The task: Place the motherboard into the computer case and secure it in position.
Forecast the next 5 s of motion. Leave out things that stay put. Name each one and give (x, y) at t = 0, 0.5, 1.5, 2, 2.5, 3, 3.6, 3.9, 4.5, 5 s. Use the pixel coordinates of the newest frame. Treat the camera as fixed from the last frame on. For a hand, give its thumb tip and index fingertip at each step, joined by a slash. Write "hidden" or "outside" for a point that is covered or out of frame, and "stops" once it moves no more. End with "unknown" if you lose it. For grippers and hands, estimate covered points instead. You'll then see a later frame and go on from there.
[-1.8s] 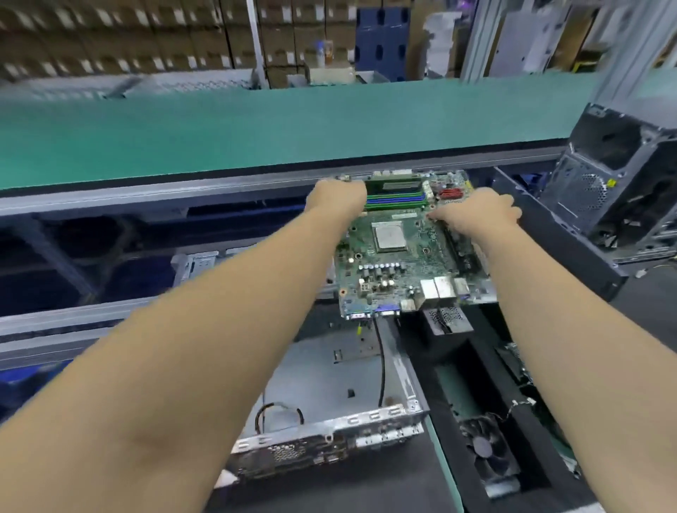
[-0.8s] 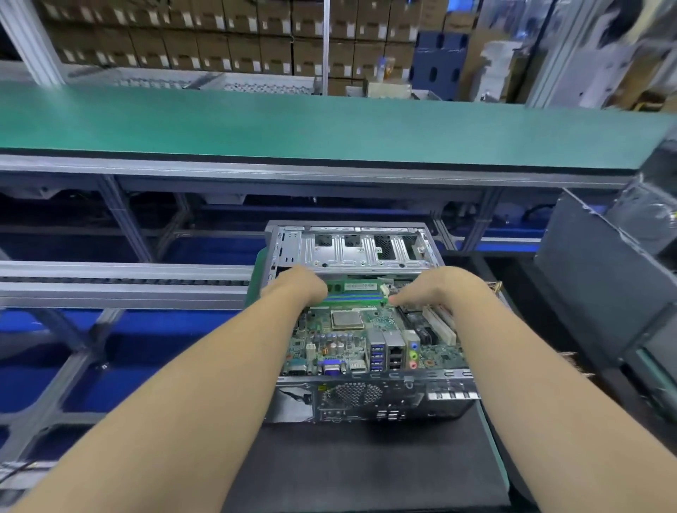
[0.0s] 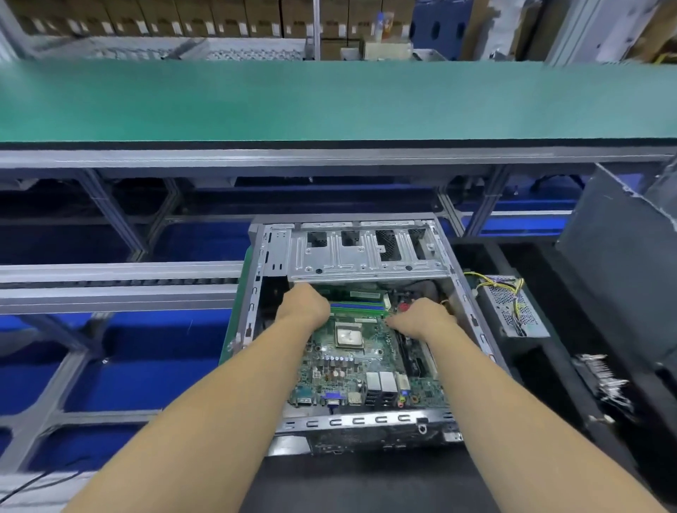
green motherboard: (368, 347) (375, 363) (375, 359) (375, 348) (375, 344) (373, 341) (371, 320) (370, 311) (380, 341) (380, 346)
left hand: (310, 305)/(309, 304) (334, 322)/(319, 319) (315, 316)/(315, 325) (320, 323)/(313, 326) (304, 362)/(303, 360) (305, 344)/(308, 350) (301, 352)/(312, 352) (323, 370)/(340, 374) (315, 402)/(342, 421) (325, 334)/(332, 338)
right hand: (387, 321)/(410, 322) (398, 333)/(424, 332) (399, 343)/(412, 346) (391, 331)/(411, 337) (348, 367)/(381, 364) (370, 394)/(364, 382) (356, 352)/(356, 339) (356, 327)/(356, 315) (374, 393)/(371, 380) (379, 408)/(376, 391)

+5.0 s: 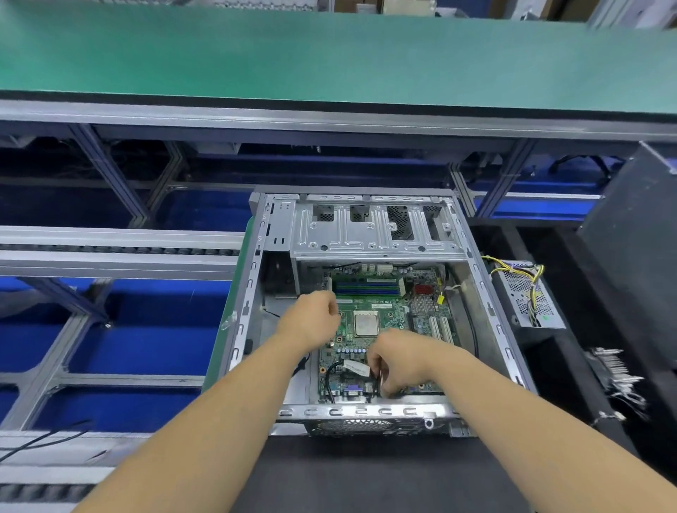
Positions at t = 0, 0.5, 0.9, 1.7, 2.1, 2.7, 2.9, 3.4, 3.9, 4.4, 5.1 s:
short black cable with white label: (349, 366) (345, 350) (329, 352) (318, 357) (321, 358) (321, 359) (319, 359) (320, 359) (313, 365) (315, 367) (326, 366)
left hand: (328, 314)/(335, 319) (364, 327)/(358, 345) (340, 316)/(331, 327) (337, 310)/(330, 323) (338, 312)/(330, 324) (338, 313)/(329, 325) (338, 314)/(331, 324) (336, 314)/(329, 326) (336, 315)/(329, 325) (337, 316)/(330, 327) (328, 313)/(322, 320)
right hand: (381, 394)/(378, 375) (362, 361)/(368, 357) (355, 375)/(361, 372) (349, 375)/(355, 376) (351, 377)/(359, 378) (350, 383)/(356, 384) (350, 382)/(356, 384) (351, 381)/(356, 382) (347, 379)/(359, 376) stops

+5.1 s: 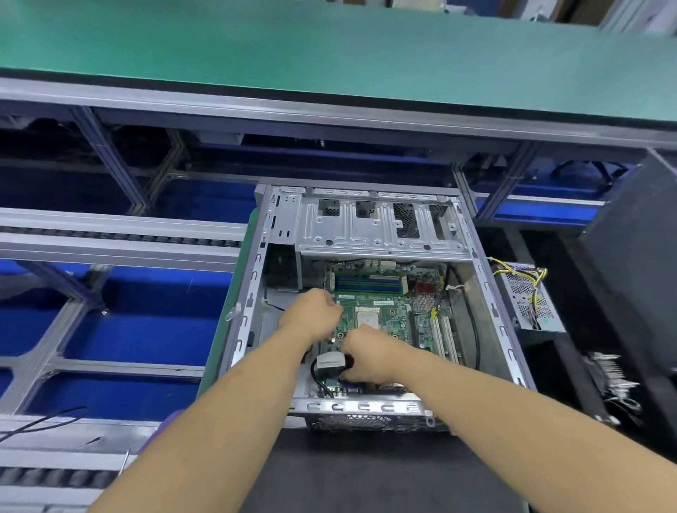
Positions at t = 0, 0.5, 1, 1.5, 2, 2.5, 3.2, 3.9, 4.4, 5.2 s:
green motherboard: (387, 327) (386, 327) (386, 327) (387, 330) (387, 331) (387, 331) (386, 336) (388, 354) (388, 356) (387, 361)
short black cable with white label: (330, 361) (323, 353) (362, 330) stops
left hand: (331, 308)/(324, 315) (335, 307)/(328, 318) (335, 305)/(335, 283) (337, 289)/(328, 280) (327, 283)/(328, 285) (333, 286)/(333, 274) (327, 285)/(326, 288) (345, 299)/(335, 304) (362, 305)/(357, 281) (362, 314)/(354, 287)
right hand: (346, 373)/(360, 369) (343, 379)/(357, 371) (431, 326)/(431, 308) (430, 327)/(431, 309) (439, 323)/(434, 307) (365, 383)/(403, 380) (365, 386)/(396, 389) (376, 415)/(402, 404) (369, 318)/(384, 281) (374, 323)/(382, 287)

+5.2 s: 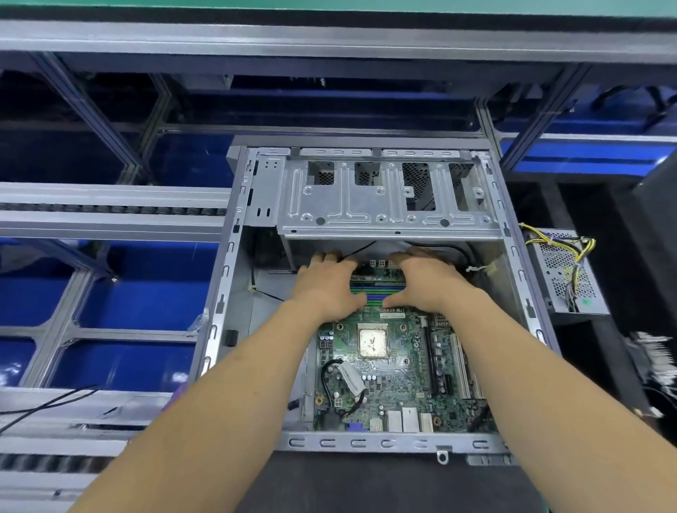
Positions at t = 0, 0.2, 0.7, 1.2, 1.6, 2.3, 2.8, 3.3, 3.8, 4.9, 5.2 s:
black cable with yellow connector: hidden hidden hidden hidden hidden hidden hidden (424, 315) (400, 282) (391, 283) (397, 296)
left hand: (365, 296)/(356, 263) (366, 296)/(358, 264) (370, 294)/(359, 263) (370, 298)/(357, 262) (363, 294)/(353, 250) (365, 298)/(369, 269) (367, 293)/(370, 269) (364, 293)/(370, 270) (385, 275)/(399, 263) (346, 264)/(345, 272) (303, 254)/(294, 262)
right hand: (379, 306)/(389, 262) (382, 303)/(390, 257) (381, 304)/(391, 254) (381, 305)/(383, 256) (397, 299)/(417, 249) (404, 307)/(419, 282) (431, 320)/(444, 315) (438, 311)/(439, 308) (415, 278)/(415, 270) (391, 285)/(388, 280) (315, 326)/(305, 328)

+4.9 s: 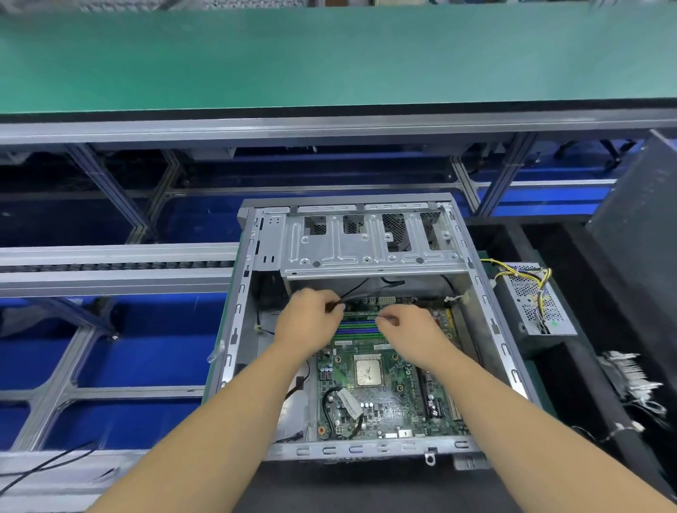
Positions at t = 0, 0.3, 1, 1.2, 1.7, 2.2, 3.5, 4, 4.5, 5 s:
long black cable with grey tag: (296, 385) (292, 387) (374, 318) (393, 312) (408, 304) (381, 301) (373, 288) (403, 289) (414, 289) (416, 287)
black cable with yellow connector: (379, 316) (385, 326) (401, 350) (405, 357) stops
left hand: (340, 303)/(340, 310) (302, 295)/(294, 303) (310, 301)/(296, 309) (367, 306)/(374, 310) (410, 335)/(409, 348) (360, 290)/(366, 295) (292, 317)/(304, 311) (395, 301)/(394, 316) (414, 296)/(413, 291) (442, 312)/(440, 316)
right hand: (380, 318)/(377, 315) (314, 359)/(306, 363) (360, 293)/(355, 297) (376, 289)/(368, 291) (405, 290)/(394, 286) (399, 307)/(390, 309) (394, 294)/(399, 317) (414, 299)/(409, 304) (424, 292)/(419, 298) (471, 240)/(483, 267)

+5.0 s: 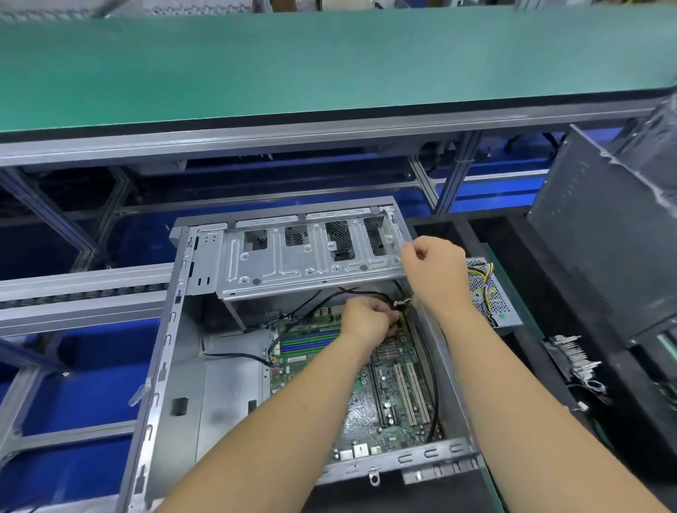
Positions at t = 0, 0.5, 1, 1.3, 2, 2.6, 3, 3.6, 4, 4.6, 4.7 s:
long black cable with grey tag: (365, 293) (382, 292) (352, 292) (349, 293) (390, 297) stops
left hand: (393, 316)/(390, 321) (388, 305)/(388, 305) (388, 303)/(389, 307) (391, 306)/(383, 317) (381, 292)/(379, 295) (386, 299)/(384, 298) (387, 299)/(383, 297) (388, 300)/(385, 296) (391, 304)/(390, 303) (396, 305)/(391, 303) (390, 305)/(389, 301)
right hand: (410, 243)/(422, 270) (417, 243)/(418, 266) (409, 249)/(406, 245) (409, 249)/(410, 240) (409, 247)/(410, 245) stops

